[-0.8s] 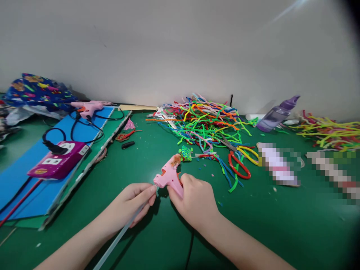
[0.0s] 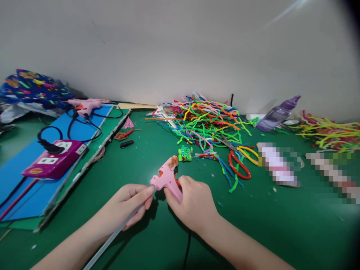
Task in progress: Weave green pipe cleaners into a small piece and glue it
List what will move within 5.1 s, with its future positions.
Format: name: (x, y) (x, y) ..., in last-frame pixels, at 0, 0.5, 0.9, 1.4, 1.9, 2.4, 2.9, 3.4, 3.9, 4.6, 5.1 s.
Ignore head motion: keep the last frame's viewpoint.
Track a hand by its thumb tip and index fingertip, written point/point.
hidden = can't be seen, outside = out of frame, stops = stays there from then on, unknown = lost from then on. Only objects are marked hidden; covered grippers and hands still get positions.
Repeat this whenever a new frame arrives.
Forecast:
pink hot glue gun: (168, 175) (169, 172) (171, 169) (171, 169) (171, 170) (168, 171) (161, 169) (161, 172) stops
long translucent glue stick: (118, 231) (122, 225) (126, 227) (121, 227) (124, 228) (131, 231) (111, 232) (110, 231) (108, 230) (111, 229) (111, 228)
left hand: (154, 187)/(146, 209) (153, 180)/(152, 203) (152, 178)/(161, 195) (154, 182)/(152, 202) (154, 181)/(151, 204) (155, 187)/(157, 208) (148, 183)/(144, 199) (147, 187)/(136, 198) (146, 187)/(139, 194) stops
right hand: (170, 188)/(179, 191) (173, 183)/(182, 183) (175, 180)/(183, 181) (174, 181)/(184, 183) (174, 181)/(183, 185) (172, 183)/(181, 180) (166, 183)/(171, 173) (188, 163)/(189, 151) (191, 156)/(180, 146) (194, 154)/(188, 148) (190, 148)/(192, 153)

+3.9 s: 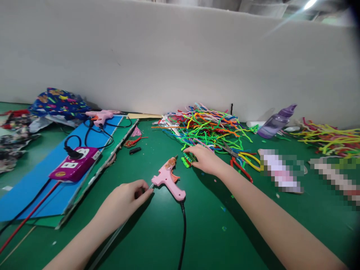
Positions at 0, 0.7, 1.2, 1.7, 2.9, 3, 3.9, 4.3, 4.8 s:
pink hot glue gun: (166, 177) (166, 177) (166, 177) (166, 175) (174, 177) (174, 176) (176, 177) stops
long translucent glue stick: (120, 228) (122, 228) (122, 227) (125, 225) (135, 230) (136, 230) (140, 229) (147, 226) (147, 224)
left hand: (153, 190)/(146, 197) (153, 190)/(145, 198) (153, 190)/(145, 198) (154, 192)/(148, 198) (161, 197)/(155, 208) (162, 198)/(154, 209) (172, 194)/(162, 209) (174, 191)/(165, 206) (174, 191)/(166, 205)
right hand: (194, 161)/(183, 152) (197, 160)/(191, 154) (193, 154)/(195, 158) (166, 200)/(175, 178) (181, 193)/(182, 180) (181, 193)/(183, 181) (183, 191)/(184, 181) (184, 187)/(184, 179) (185, 187)/(185, 181)

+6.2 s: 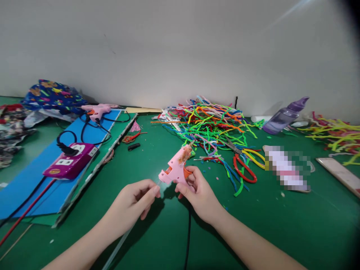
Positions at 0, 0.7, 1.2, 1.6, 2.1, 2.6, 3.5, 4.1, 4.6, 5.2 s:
long translucent glue stick: (128, 232) (122, 228) (126, 227) (126, 228) (132, 227) (129, 228) (130, 224) stops
right hand: (178, 185)/(182, 173) (179, 187)/(182, 172) (178, 188)/(179, 175) (177, 187)/(178, 176) (181, 188)/(183, 170) (176, 191)/(182, 183) stops

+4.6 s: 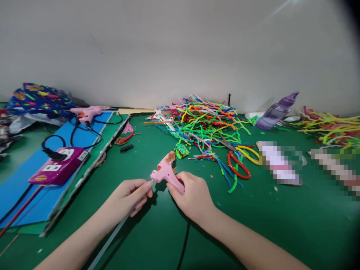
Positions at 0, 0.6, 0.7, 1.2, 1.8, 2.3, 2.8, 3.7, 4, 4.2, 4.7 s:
long translucent glue stick: (119, 226) (118, 227) (118, 227) (118, 228) (116, 228) (117, 228) (109, 229) (111, 228) (109, 228) (107, 229) (108, 226)
left hand: (153, 182)/(149, 198) (153, 183)/(149, 200) (154, 183)/(149, 200) (154, 182)/(149, 198) (153, 184)/(148, 200) (154, 184)/(148, 201) (151, 184)/(145, 203) (153, 185)/(146, 204) (151, 185)/(144, 204) (151, 185)/(144, 203) (146, 178)/(145, 195)
right hand: (171, 184)/(176, 184) (168, 186)/(175, 183) (168, 186)/(174, 182) (169, 185)/(174, 184) (167, 187)/(175, 186) (169, 187)/(175, 188) (167, 191)/(175, 189) (169, 192)/(173, 193) (167, 193)/(174, 191) (165, 193)/(174, 183) (165, 192)/(170, 174)

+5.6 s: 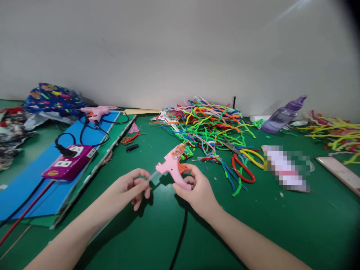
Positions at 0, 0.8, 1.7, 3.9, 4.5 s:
pink hot glue gun: (172, 164) (166, 168) (165, 167) (151, 156) (162, 161)
long translucent glue stick: (115, 214) (123, 228) (122, 224) hidden (116, 214)
left hand: (152, 179)/(151, 179) (151, 189)/(147, 191) (152, 184)/(149, 187) unknown
right hand: (175, 187)/(181, 167) (173, 183)/(176, 177) (173, 179)/(178, 177) (140, 196)/(145, 158) (164, 162)/(160, 170)

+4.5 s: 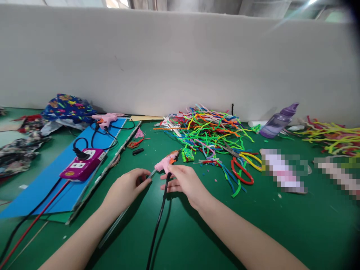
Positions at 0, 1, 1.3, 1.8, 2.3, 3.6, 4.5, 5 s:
pink hot glue gun: (167, 163) (162, 157) (162, 157) (161, 160) (162, 158) (154, 155) (152, 155) (155, 158)
long translucent glue stick: (125, 211) (125, 207) (124, 203) (116, 208) (120, 205) (94, 171) (89, 175) (91, 174)
left hand: (151, 178)/(150, 176) (149, 170)/(147, 172) (149, 169)/(148, 172) (149, 170)/(146, 177) (148, 170)/(146, 177) (129, 166)/(132, 158) (129, 167)/(130, 162) (128, 171)/(131, 164)
right hand: (168, 163)/(165, 170) (171, 171)/(165, 162) (171, 172)/(164, 164) (172, 172)/(168, 175) (167, 164)/(168, 174) (151, 168)/(148, 169) (148, 171)/(147, 174) (149, 174)/(145, 174)

